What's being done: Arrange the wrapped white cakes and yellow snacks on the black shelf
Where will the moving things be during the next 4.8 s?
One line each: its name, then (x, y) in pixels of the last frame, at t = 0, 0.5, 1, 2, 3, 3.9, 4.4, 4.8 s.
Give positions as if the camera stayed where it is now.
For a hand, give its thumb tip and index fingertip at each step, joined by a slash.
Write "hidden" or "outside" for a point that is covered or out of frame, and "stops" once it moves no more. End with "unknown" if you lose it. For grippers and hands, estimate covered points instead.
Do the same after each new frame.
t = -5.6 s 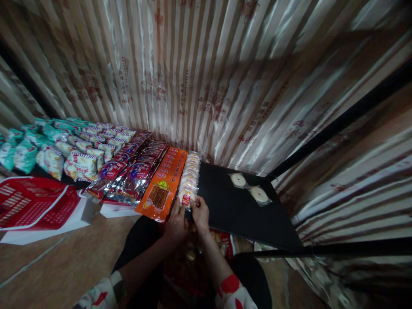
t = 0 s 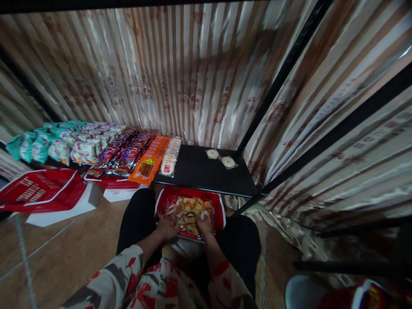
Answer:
wrapped white cake with red label: hidden hidden hidden (198, 205) (200, 168) (192, 146) (190, 143) (190, 142)
left hand: (180, 226)/(178, 218) (183, 227)/(182, 222) (182, 215)/(186, 213) (193, 203)/(190, 200) (194, 165)/(194, 161) (192, 152)/(191, 148) (192, 148)/(191, 144) (192, 146)/(191, 143)
right hand: (198, 215)/(202, 212) (201, 220)/(204, 218) (205, 224)/(204, 217) (200, 210)/(201, 209) (201, 167)/(200, 170) (194, 147)/(194, 149) (193, 145)/(193, 145) (193, 144)/(193, 144)

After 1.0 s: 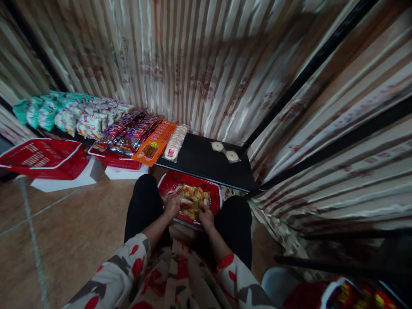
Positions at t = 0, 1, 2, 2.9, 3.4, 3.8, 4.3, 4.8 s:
wrapped white cake with red label: hidden (196, 192) (203, 157) (197, 136) (196, 133) stops
left hand: (180, 199)/(183, 198) (192, 189)/(189, 187) (198, 154)/(198, 150) (197, 142)/(196, 138) (198, 138)/(197, 135) (198, 136)/(197, 134) (198, 137)/(196, 134) (202, 149)/(203, 149)
right hand: (199, 210)/(200, 205) (198, 196)/(199, 196) (205, 157)/(204, 160) (200, 138)/(199, 139) (199, 135)/(198, 136) (199, 134)/(199, 135) (200, 136)/(201, 136) (204, 147)/(203, 146)

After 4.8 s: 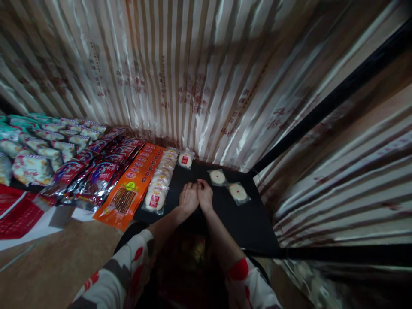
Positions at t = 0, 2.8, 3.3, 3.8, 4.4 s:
wrapped white cake with red label: hidden (179, 250) (183, 259) (186, 257) (191, 212)
right hand: (199, 184)/(196, 181) (185, 263)/(182, 262) (184, 270)/(180, 252) (186, 260)/(185, 253) (192, 216)/(192, 213)

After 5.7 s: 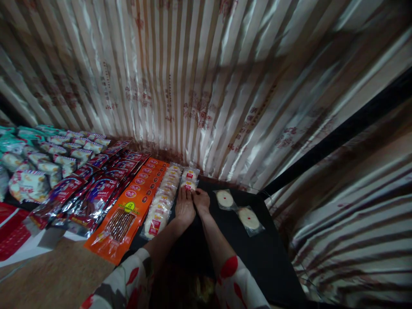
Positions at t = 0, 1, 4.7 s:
left hand: (189, 202)/(188, 191) (189, 201)/(190, 190) (178, 283)/(181, 274)
right hand: (192, 190)/(192, 190) (197, 196)/(197, 192) (178, 281)/(173, 282)

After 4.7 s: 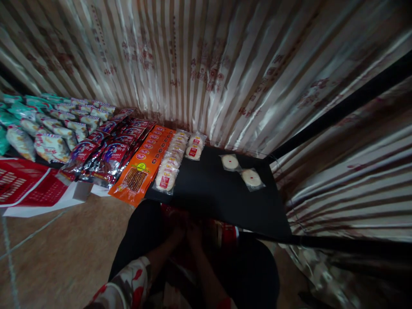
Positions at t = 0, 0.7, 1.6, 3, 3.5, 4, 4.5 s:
wrapped white cake with red label: hidden (195, 233) (198, 241) (199, 176) (195, 167) (194, 161) (193, 159)
left hand: (187, 223)/(189, 219) (191, 236)/(192, 231) (192, 244)/(199, 243) (194, 196)/(199, 183) (193, 183)/(195, 170) (193, 177)/(194, 164) (193, 176)/(195, 163)
right hand: (187, 222)/(183, 224) (197, 237)/(197, 233) (201, 249)/(202, 234) (205, 179)/(204, 176) (202, 168)/(201, 166) (201, 163)/(200, 162) (200, 161)/(200, 161)

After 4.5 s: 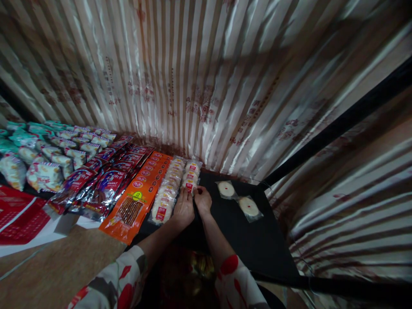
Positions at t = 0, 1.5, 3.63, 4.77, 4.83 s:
right hand: (196, 189)/(196, 188) (196, 277)/(191, 271) (197, 277)/(192, 271) (212, 281)/(212, 268) (212, 282)/(212, 269)

